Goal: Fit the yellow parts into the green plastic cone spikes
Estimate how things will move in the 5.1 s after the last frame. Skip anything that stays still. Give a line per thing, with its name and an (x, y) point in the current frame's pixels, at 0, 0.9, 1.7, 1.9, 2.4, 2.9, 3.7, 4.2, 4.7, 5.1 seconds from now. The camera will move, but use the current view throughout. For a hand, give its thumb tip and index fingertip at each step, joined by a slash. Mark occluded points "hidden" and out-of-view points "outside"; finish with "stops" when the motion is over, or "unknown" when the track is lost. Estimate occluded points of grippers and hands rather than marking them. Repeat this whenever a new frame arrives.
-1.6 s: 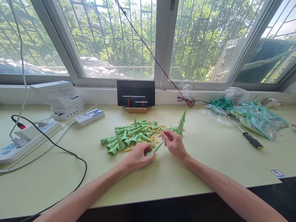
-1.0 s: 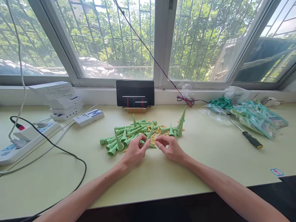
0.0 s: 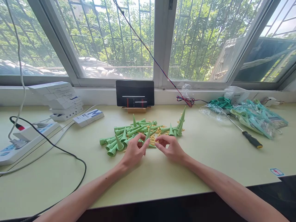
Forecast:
left hand: (150, 142)/(146, 143) (153, 143)/(151, 144) (153, 143)/(151, 146) (153, 144)/(151, 146) (153, 144)/(152, 146) (153, 144)/(151, 146) stops
right hand: (156, 144)/(155, 144) (155, 144)/(155, 142) (155, 143)/(155, 145) (155, 143)/(155, 146) (156, 142)/(155, 146) (155, 144)/(154, 145) (154, 145)/(153, 142) (155, 143)/(155, 147) (155, 144)/(159, 152) (154, 146)/(154, 142)

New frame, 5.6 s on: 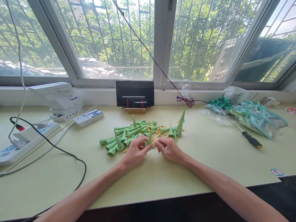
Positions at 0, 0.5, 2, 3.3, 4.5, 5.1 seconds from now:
right hand: (155, 143)/(158, 151) (154, 144)/(154, 142) (155, 145)/(156, 146) (155, 144)/(155, 145) (156, 145)/(159, 152) (155, 146)/(156, 147)

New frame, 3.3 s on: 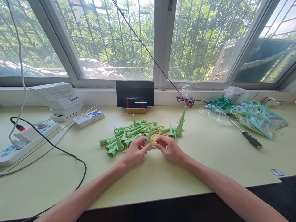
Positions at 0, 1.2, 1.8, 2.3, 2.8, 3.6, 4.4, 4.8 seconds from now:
left hand: (154, 144)/(150, 146) (154, 146)/(152, 149) (153, 144)/(152, 146) (153, 147)/(152, 148) (153, 146)/(150, 151) (154, 146)/(151, 151) (155, 146)/(152, 151) (154, 147)/(148, 153)
right hand: (155, 145)/(155, 146) (156, 145)/(160, 153) (155, 146)/(156, 147) (155, 147)/(156, 149) (155, 147)/(157, 150) stops

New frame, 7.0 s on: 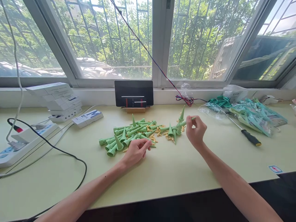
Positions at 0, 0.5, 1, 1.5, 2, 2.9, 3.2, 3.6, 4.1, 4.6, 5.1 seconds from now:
green plastic cone spike: (182, 125) (185, 129) (184, 131) (187, 120) (182, 123) (183, 122) stops
green plastic cone spike: (171, 131) (171, 131) (171, 131) (171, 131) (171, 131) (171, 131) (171, 131) (171, 131) (171, 131) (160, 133) (150, 139)
small yellow plastic part: (183, 129) (185, 128) (186, 126) (188, 125) (184, 128) stops
right hand: (188, 118)/(187, 123) (188, 118)/(190, 124) (185, 119)/(187, 125) (193, 113)/(193, 119) (184, 112)/(186, 119) (167, 133)/(168, 133) (167, 134)/(170, 134) (168, 133)/(171, 132) (170, 133)/(171, 131) (162, 137)/(163, 136) (155, 148)/(155, 145)

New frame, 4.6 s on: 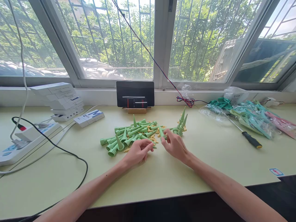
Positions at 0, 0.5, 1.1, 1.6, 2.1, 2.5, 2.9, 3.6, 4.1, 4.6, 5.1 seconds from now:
green plastic cone spike: (162, 133) (152, 139) (147, 135) (147, 135) (147, 135) (148, 135) (149, 137) (147, 137) (146, 138) (147, 141) (145, 141)
left hand: (155, 144)/(154, 149) (155, 145)/(153, 147) (152, 140)/(150, 144) (151, 139)/(149, 145) (151, 140)/(149, 145) (151, 140)/(149, 146) (150, 139)/(153, 144) (148, 138)/(147, 137) (149, 137)/(151, 137) (148, 136)/(149, 144) (147, 134)/(146, 140)
right hand: (163, 138)/(164, 137) (156, 149)/(156, 146) (160, 139)/(160, 136) (168, 138)/(168, 136) (168, 139)/(168, 136) (167, 136)/(167, 139) (165, 138)/(166, 142) (166, 139)/(166, 143) (163, 137)/(162, 139) stops

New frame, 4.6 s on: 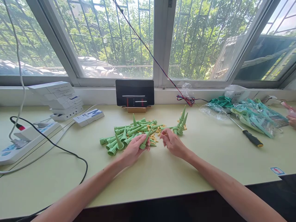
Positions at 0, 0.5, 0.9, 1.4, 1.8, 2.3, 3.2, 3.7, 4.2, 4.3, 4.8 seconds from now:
small yellow plastic part: (160, 136) (159, 136) (158, 137) (157, 138) (156, 139) (157, 138) (155, 141) stops
left hand: (148, 135)/(149, 143) (147, 133)/(146, 139) (146, 135)/(146, 136) (149, 137)/(150, 139) (148, 135)/(153, 136) (147, 134)/(149, 139) (152, 139)/(153, 138) stops
right hand: (162, 135)/(163, 138) (161, 136)/(162, 139) (160, 138)/(161, 139) (160, 138)/(158, 140) (159, 140)/(156, 140) (159, 140)/(157, 138) (156, 143)/(156, 141) stops

